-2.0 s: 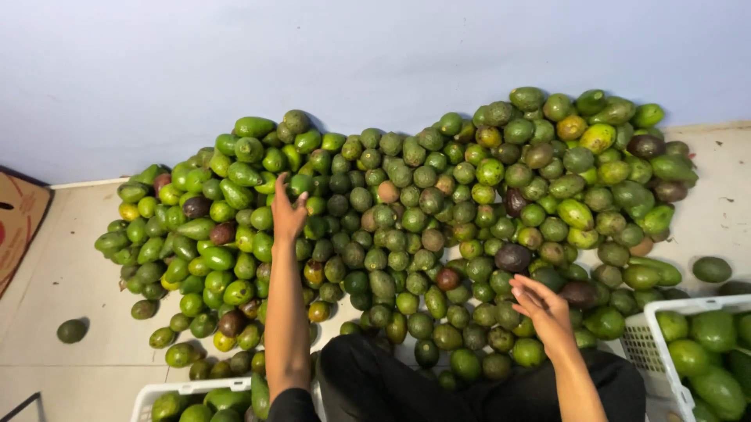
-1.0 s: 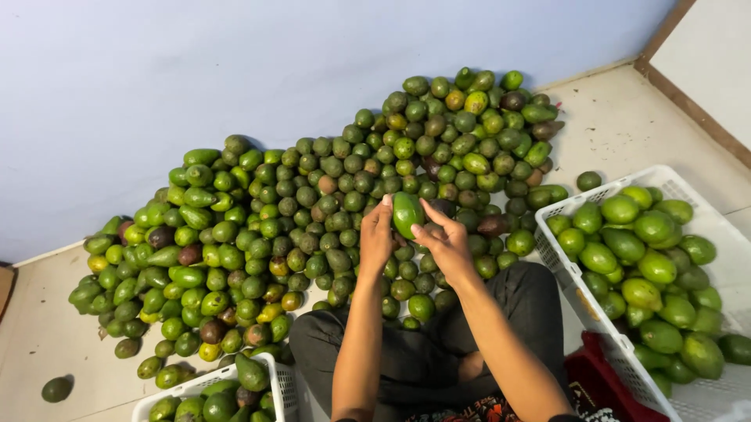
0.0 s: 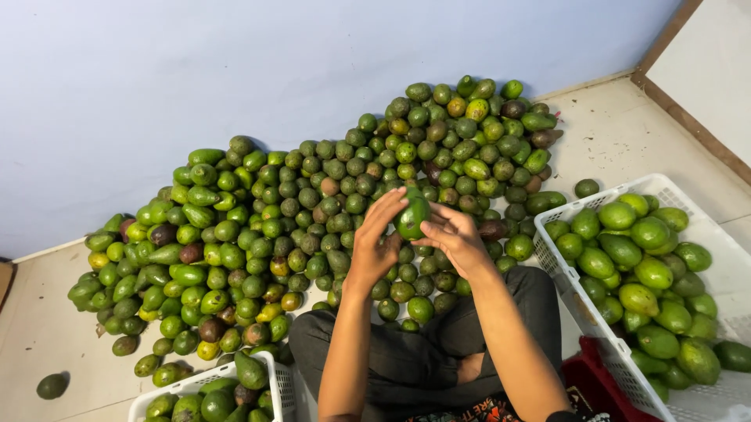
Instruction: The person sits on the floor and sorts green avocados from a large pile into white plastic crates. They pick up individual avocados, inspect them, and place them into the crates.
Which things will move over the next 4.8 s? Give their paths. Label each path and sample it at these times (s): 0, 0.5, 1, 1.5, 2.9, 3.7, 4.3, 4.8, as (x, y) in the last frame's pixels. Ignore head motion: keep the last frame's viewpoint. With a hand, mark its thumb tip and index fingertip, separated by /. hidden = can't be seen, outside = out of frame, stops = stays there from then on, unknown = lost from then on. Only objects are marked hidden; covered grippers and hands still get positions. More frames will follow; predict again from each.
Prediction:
glossy deep green avocado: (412, 213) (409, 229) (405, 213) (416, 210) (422, 210) (412, 206) (408, 214) (544, 234)
left hand: (407, 224)/(409, 197) (390, 224)/(402, 209) (412, 239)/(384, 194) (421, 237)/(395, 193) (416, 236)/(392, 200) (415, 235)/(381, 198) (396, 234)/(393, 205) (373, 272)/(369, 256)
right hand: (422, 224)/(418, 202) (411, 241)/(410, 204) (417, 223)/(415, 200) (419, 222)/(421, 202) (422, 217)/(425, 199) (424, 224)/(429, 203) (414, 225)/(415, 209) (559, 257)/(565, 251)

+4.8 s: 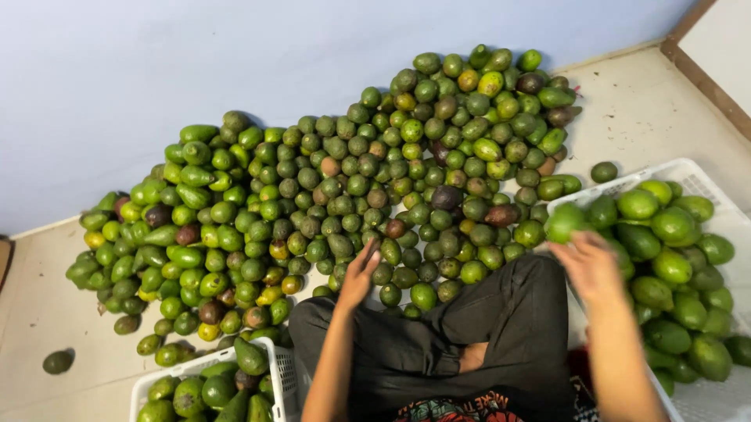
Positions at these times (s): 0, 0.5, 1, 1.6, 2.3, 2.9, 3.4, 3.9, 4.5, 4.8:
glossy deep green avocado: (566, 223) hidden hidden hidden hidden hidden hidden outside stops
bright light green avocado: hidden hidden hidden hidden (273, 190) (267, 180) (374, 149) (423, 207) (419, 219) (424, 219)
left hand: (377, 254)/(373, 237) (351, 259)/(356, 252) (329, 258)/(343, 253) (351, 253)/(363, 254) (373, 252)/(384, 248) (370, 252)/(379, 251) (372, 261)/(376, 258) (420, 214)/(411, 197) (427, 237)/(406, 202) (426, 240)/(413, 201)
right hand: (573, 242)/(580, 235) (742, 283)/(748, 279) (699, 266)/(733, 268) (374, 264)/(366, 256) (285, 197)/(265, 186) (271, 181)/(265, 165) (382, 145)/(377, 130) (427, 199)/(431, 192) (439, 206)/(433, 201) (444, 215)/(435, 206)

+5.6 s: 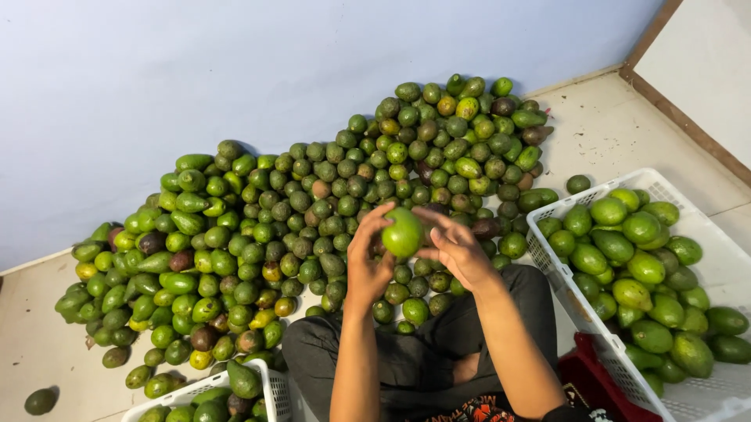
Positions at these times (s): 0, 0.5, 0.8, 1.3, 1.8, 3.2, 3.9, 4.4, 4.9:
bright light green avocado: (402, 232) (414, 224) (407, 226) (395, 221) (389, 175) (373, 179) (375, 180) (363, 182) (369, 188)
left hand: (397, 239)/(394, 222) (406, 261)/(393, 208) (413, 249)/(386, 207) (403, 244)/(375, 198) (394, 206)/(367, 165) (382, 196)/(349, 162) (379, 199)/(350, 167) (369, 201)/(345, 170) (370, 209)/(347, 173)
right hand: (430, 229)/(415, 210) (418, 248)/(425, 203) (405, 254)/(418, 206) (418, 218)/(407, 201) (398, 182)/(405, 164) (371, 195)/(388, 165) (375, 187)/(386, 162) (370, 193)/(386, 166) (374, 201)/(385, 173)

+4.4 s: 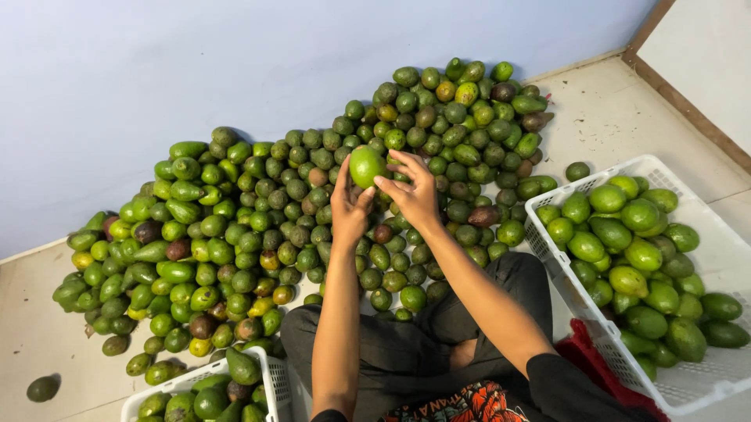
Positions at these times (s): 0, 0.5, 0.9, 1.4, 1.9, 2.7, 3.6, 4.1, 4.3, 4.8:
bright light green avocado: (367, 166) (374, 173) (375, 177) (397, 188) (640, 232) (618, 310) stops
left hand: (373, 187)/(348, 155) (373, 195)/(350, 158) (373, 196)/(353, 161) (385, 219)/(366, 182) (344, 274)/(334, 259) (354, 282)/(351, 269) (369, 284)/(375, 264) (383, 266)/(391, 256) (384, 273)/(380, 250) (380, 245)/(365, 251)
right hand: (374, 179)/(390, 151) (378, 187)/(389, 159) (378, 190)/(390, 163) (402, 195)/(411, 175) (649, 244)/(669, 246) (647, 248)/(681, 246) (438, 280)/(435, 271) (436, 277)/(437, 273) stops

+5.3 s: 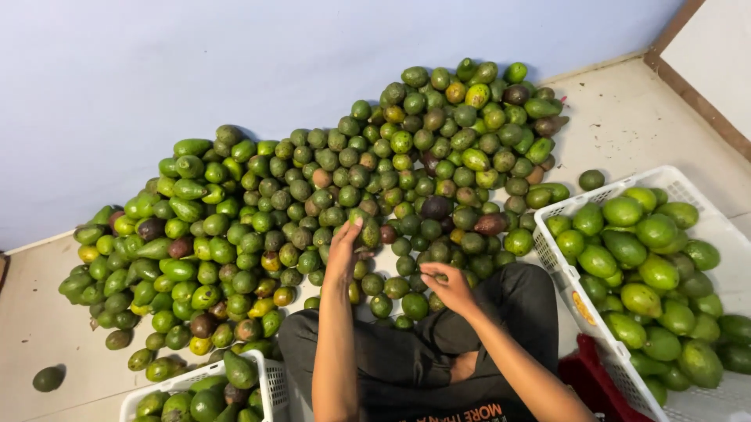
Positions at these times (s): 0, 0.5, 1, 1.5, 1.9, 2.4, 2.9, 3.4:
speckled olive green avocado: (365, 227) (377, 220) (390, 237) (400, 230) (388, 231) (392, 225) (398, 220) (386, 220)
left hand: (359, 220)/(357, 218) (390, 226)/(374, 202) (387, 244)/(383, 205) (362, 223)/(392, 221) (396, 243)/(363, 196) (406, 246)/(381, 204) (415, 244)/(379, 203) (387, 240)/(381, 216)
right hand: (423, 277)/(418, 267) (393, 236)/(395, 207) (399, 233)/(395, 218) (398, 252)/(409, 210) (403, 265)/(410, 213) (407, 238)/(408, 215) (409, 230)/(416, 209) (398, 229)/(402, 197)

